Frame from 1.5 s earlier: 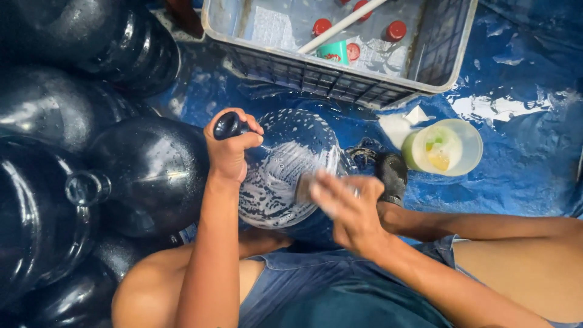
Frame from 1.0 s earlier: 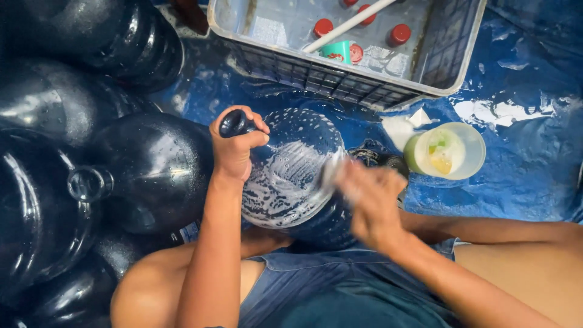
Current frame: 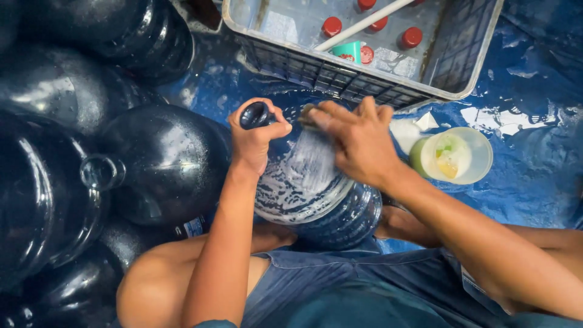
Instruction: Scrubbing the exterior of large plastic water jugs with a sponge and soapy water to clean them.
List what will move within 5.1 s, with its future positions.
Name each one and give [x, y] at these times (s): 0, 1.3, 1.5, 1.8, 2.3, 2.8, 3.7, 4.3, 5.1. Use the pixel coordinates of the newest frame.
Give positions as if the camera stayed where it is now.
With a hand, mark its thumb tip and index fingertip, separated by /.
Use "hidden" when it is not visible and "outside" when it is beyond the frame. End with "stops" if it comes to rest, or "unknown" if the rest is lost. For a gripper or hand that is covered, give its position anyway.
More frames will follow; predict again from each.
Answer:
dark scouring sponge: [312, 117] [348, 148] [319, 204] [307, 211] [354, 154] [318, 184] [313, 125] [342, 146] [323, 181]
left hand: [292, 129]/[274, 115] [271, 124]/[255, 110] [270, 123]/[254, 111] [279, 131]/[264, 113] [278, 136]/[262, 114] [286, 139]/[272, 115] [299, 123]/[296, 104] [266, 111]/[242, 109] [273, 129]/[258, 114]
right hand: [337, 136]/[308, 110] [356, 171]/[353, 149] [340, 222]/[320, 204] [339, 221]/[312, 208] [369, 178]/[356, 153] [353, 206]/[320, 184] [339, 148]/[308, 121] [362, 170]/[346, 147] [354, 200]/[327, 181]

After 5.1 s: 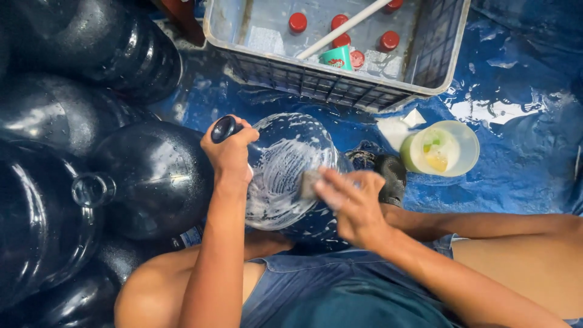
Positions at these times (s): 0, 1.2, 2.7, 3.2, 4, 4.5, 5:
large soapy blue water jug: [291, 176] [290, 177] [295, 174] [297, 178] [294, 172] [296, 174] [311, 164]
dark scouring sponge: [311, 184] [325, 190] [296, 185] [296, 138] [335, 157] [353, 164] [430, 151]
left hand: [259, 136]/[243, 123] [251, 135]/[236, 123] [275, 149]/[260, 131] [283, 146]/[265, 133] [273, 147]/[256, 132] [264, 153]/[249, 135] [290, 170]/[289, 127]
right hand: [343, 200]/[313, 184] [339, 208]/[326, 188] [334, 200]/[292, 183] [327, 161]/[296, 133] [356, 181]/[341, 158] [360, 180]/[345, 163] [434, 152]/[436, 153]

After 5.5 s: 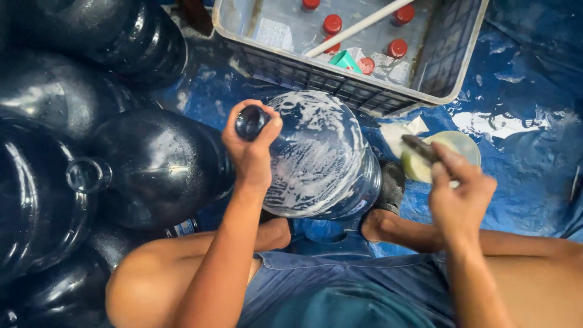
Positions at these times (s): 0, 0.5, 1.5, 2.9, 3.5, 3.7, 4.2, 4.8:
large soapy blue water jug: [312, 159] [314, 172] [317, 163] [305, 173] [297, 169] [294, 168] [291, 165] [297, 166]
dark scouring sponge: [419, 149] [320, 116] [299, 174] [325, 148] [308, 212] [347, 161] [322, 197] [306, 186]
left hand: [277, 124]/[262, 108] [302, 139]/[289, 130] [293, 136]/[276, 131] [288, 142]/[273, 132] [267, 129]/[252, 122] [269, 129]/[253, 120] [259, 126]/[244, 117] [262, 124]/[247, 117]
right hand: [440, 171]/[437, 146] [335, 146]/[317, 129] [298, 213]/[289, 184] [356, 173]/[327, 150] [334, 228]/[311, 224] [351, 183]/[346, 169] [340, 218]/[324, 208] [321, 226]/[312, 198]

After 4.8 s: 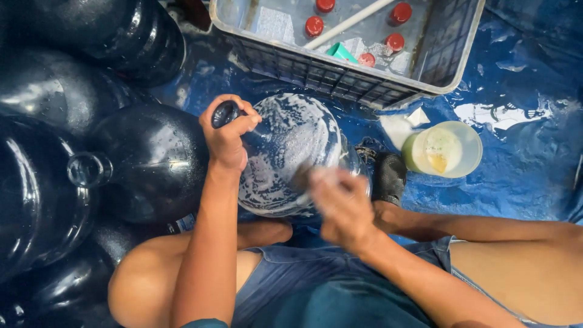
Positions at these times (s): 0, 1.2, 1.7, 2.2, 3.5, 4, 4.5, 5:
large soapy blue water jug: [294, 159] [290, 162] [285, 170] [300, 172] [299, 163] [303, 150] [307, 138] [304, 151]
dark scouring sponge: [303, 178] [315, 183] [343, 152] [314, 104] [425, 128] [425, 153] [345, 154] [357, 141]
left hand: [258, 118]/[243, 111] [260, 130]/[244, 119] [258, 139]/[242, 128] [278, 141]/[262, 133] [246, 130]/[231, 118] [216, 112]/[197, 118] [234, 117]/[216, 118] [231, 127]/[213, 122]
right hand: [318, 217]/[309, 190] [335, 201]/[315, 195] [352, 169]/[344, 154] [333, 111]/[314, 98] [427, 144]/[419, 133] [423, 151]/[432, 151] [334, 177]/[350, 148] [349, 155]/[358, 138]

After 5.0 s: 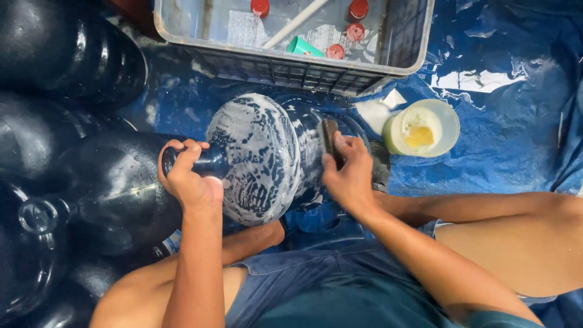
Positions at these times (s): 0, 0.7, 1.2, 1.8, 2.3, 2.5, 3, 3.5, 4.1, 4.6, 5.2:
dark scouring sponge: [331, 141] [313, 126] [328, 130] [302, 115] [302, 140] [299, 165] [321, 147] [320, 136] [316, 145] [311, 142] [318, 132]
left hand: [199, 149]/[179, 147] [203, 152]/[184, 151] [202, 150]/[184, 152] [200, 150]/[181, 149] [182, 142]/[167, 143] [177, 143]/[163, 146] [174, 145]/[156, 152] [179, 145]/[166, 146] [191, 148]/[176, 143] [185, 126]/[170, 138] [200, 154]/[167, 143]
right hand: [324, 156]/[332, 137] [316, 146]/[315, 129] [328, 148]/[330, 132] [302, 134]/[303, 121] [293, 166]/[298, 143] [289, 188]/[292, 165] [314, 168]/[318, 148] [316, 154]/[327, 144] [315, 166]/[319, 153] [308, 161]/[313, 153] [316, 151]/[322, 138]

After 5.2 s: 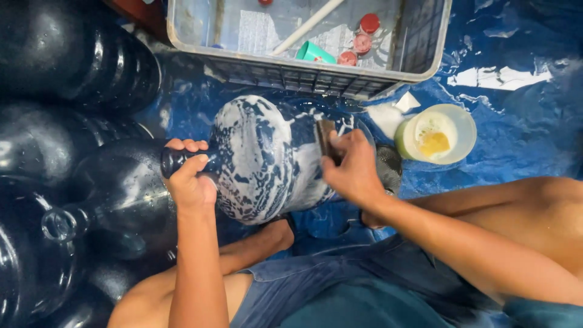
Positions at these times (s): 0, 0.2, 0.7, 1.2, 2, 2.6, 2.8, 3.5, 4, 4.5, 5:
large soapy blue water jug: [281, 160] [281, 158] [279, 153] [283, 158] [284, 159] [291, 164] [290, 163] [289, 157] [296, 166] [291, 155] [288, 155]
dark scouring sponge: [326, 139] [310, 153] [329, 160] [315, 145] [314, 136] [329, 120] [328, 133] [339, 154] [322, 113] [324, 129] [316, 166]
left hand: [210, 160]/[178, 149] [211, 158]/[180, 146] [202, 155]/[175, 149] [222, 155]/[194, 145] [224, 158]/[197, 146] [239, 161]/[212, 148] [236, 158]/[209, 145] [209, 139]/[189, 141] [244, 152]/[219, 144] [223, 133]/[205, 137] [213, 141]/[186, 153]
right hand: [325, 159]/[330, 146] [305, 177]/[308, 156] [323, 177]/[331, 156] [311, 173]/[315, 148] [316, 156]/[319, 144] [332, 139]/[331, 122] [326, 153]/[328, 135] [337, 170]/[337, 154] [320, 110]/[319, 122] [325, 151]/[318, 136] [307, 188]/[310, 166]

